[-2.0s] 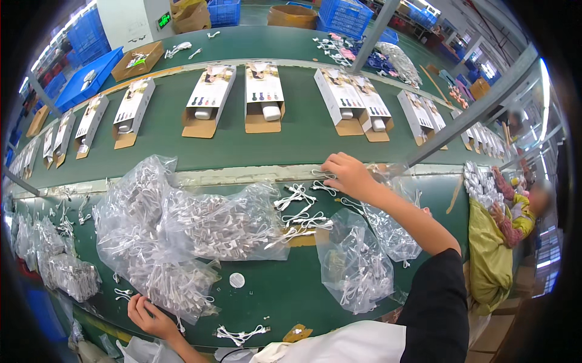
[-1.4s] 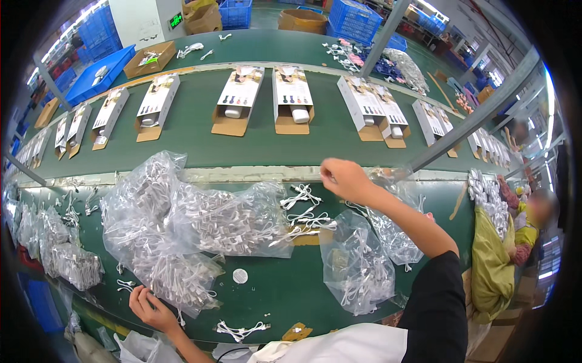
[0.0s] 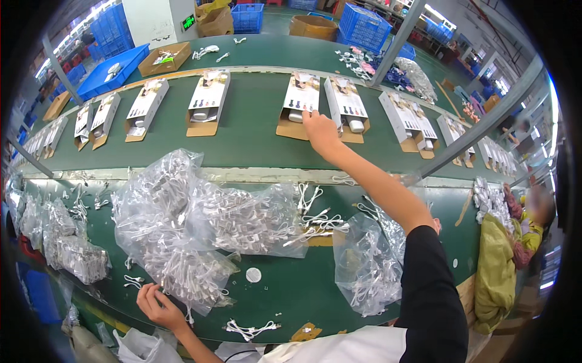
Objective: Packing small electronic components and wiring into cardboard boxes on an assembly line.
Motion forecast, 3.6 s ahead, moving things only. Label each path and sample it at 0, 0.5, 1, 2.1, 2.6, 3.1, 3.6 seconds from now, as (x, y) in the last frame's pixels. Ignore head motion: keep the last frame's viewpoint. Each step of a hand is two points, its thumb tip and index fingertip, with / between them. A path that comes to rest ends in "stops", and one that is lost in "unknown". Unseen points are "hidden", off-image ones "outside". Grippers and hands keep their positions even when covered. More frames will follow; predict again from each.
coiled white USB cable: (324, 141) (328, 120) (380, 126) stops
coiled white USB cable: (308, 197) (308, 197) (295, 197) (273, 131) hidden hidden hidden
right hand: (310, 127)/(308, 118) (321, 140)/(320, 124) (303, 198)/(302, 187) (280, 141)/(273, 134) (278, 124)/(278, 118) (302, 221)/(294, 204) (300, 205)/(297, 199)

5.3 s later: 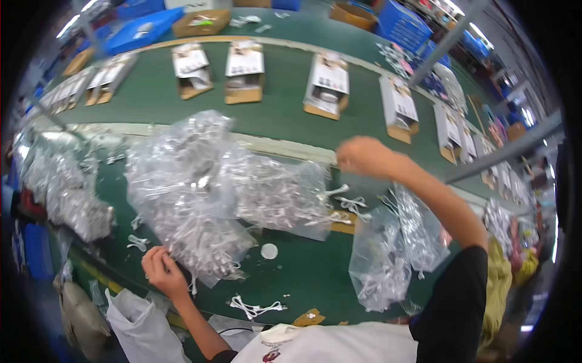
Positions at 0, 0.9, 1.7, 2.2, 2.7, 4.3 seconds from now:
coiled white USB cable: (335, 191) (334, 187) (351, 171) (316, 103) (375, 118) (375, 118)
coiled white USB cable: hidden (113, 208) hidden hidden (294, 92) hidden
open white product box: (192, 67) (192, 67) (192, 67) (192, 67) (192, 67) (291, 76)
left hand: (164, 256)/(164, 252) (121, 225)/(123, 221) (300, 185)/(308, 166) (311, 173)/(309, 165) (295, 115)/(283, 114) (278, 109)/(273, 108)
right hand: (347, 168)/(346, 163) (343, 202)/(335, 190) (375, 182)/(377, 176) (333, 103)/(333, 106) (294, 92)/(287, 98) (285, 51)/(296, 48)

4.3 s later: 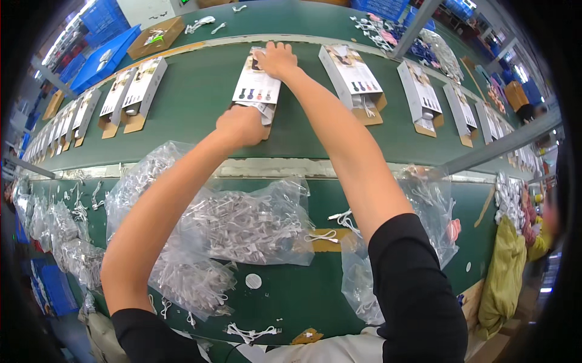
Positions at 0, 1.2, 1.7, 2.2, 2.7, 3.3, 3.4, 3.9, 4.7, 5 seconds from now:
open white product box: (257, 86) (315, 79) (398, 100) stops
coiled white USB cable: (323, 237) (324, 174) (205, 111) hidden hidden hidden hidden hidden hidden hidden
coiled white USB cable: (342, 218) (342, 218) (342, 218) (342, 218) (342, 218) (316, 191) (313, 188) hidden hidden hidden
left hand: (254, 125)/(250, 125) (319, 190)/(309, 190) (202, 129)/(198, 130) (200, 109)/(193, 105) (252, 137)/(255, 132) (306, 194)/(290, 185) (295, 185)/(280, 180) (183, 118)/(177, 111) (240, 121)/(229, 111) (266, 252)/(262, 242)
right hand: (255, 54)/(268, 47) (292, 110)/(291, 104) (269, 111)/(269, 110) (231, 113)/(227, 105) (345, 204)/(342, 191) (332, 189)/(331, 180) (327, 185)/(327, 172) (335, 220)/(340, 201) (304, 193)/(309, 191) (312, 197)/(311, 191)

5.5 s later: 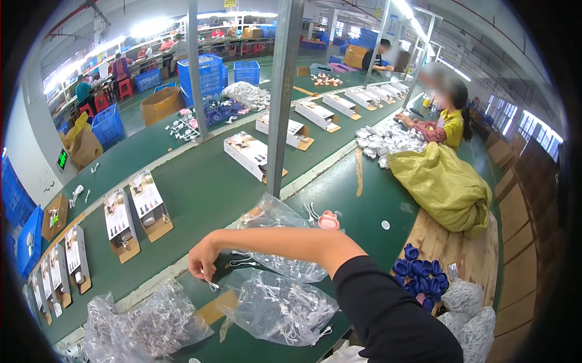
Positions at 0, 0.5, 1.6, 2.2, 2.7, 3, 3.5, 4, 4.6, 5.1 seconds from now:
coiled white USB cable: (211, 284) (216, 287) hidden hidden (118, 281) hidden hidden hidden hidden hidden
left hand: outside outside outside outside (118, 287)/(109, 285) (117, 253)/(109, 248) (140, 245)/(133, 234) (207, 353)/(202, 337) (197, 324)/(193, 316) (192, 331)/(185, 316)
right hand: (208, 283)/(205, 282) (211, 286)/(209, 286) outside outside outside outside outside outside stops

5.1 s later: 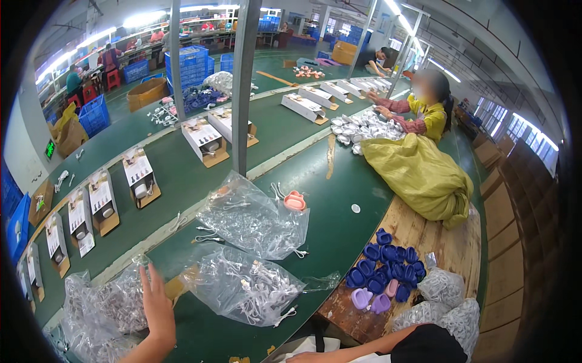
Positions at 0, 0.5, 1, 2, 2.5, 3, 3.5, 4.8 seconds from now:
left hand: (163, 304)/(157, 289) (162, 307)/(156, 291) (162, 304)/(157, 294) (158, 300)/(152, 287) (158, 300)/(153, 290) (155, 301)/(146, 293) (164, 298)/(160, 295) (179, 188)/(176, 182)
right hand: outside outside outside outside outside outside outside (200, 164)/(200, 161)

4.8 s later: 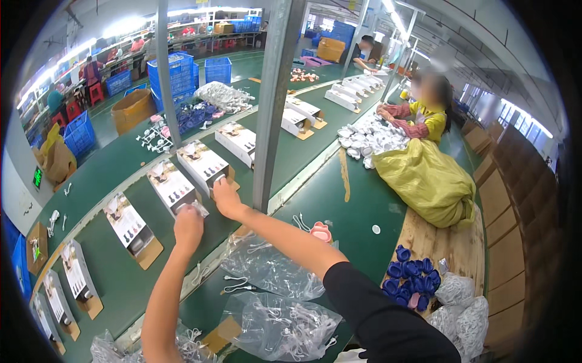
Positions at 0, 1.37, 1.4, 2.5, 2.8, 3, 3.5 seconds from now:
coiled white USB cable: (197, 274) (183, 290) (183, 291) (151, 255) stops
coiled white USB cable: hidden (196, 333) (196, 333) (196, 333) (198, 329) (182, 296) (149, 242)
left hand: (199, 220)/(195, 214) outside outside outside outside outside outside
right hand: (217, 190)/(216, 187) (206, 277)/(198, 273) (206, 276)/(199, 272) (194, 323)/(180, 318) (203, 324)/(194, 319) (191, 296)/(186, 291) (150, 254)/(152, 254)

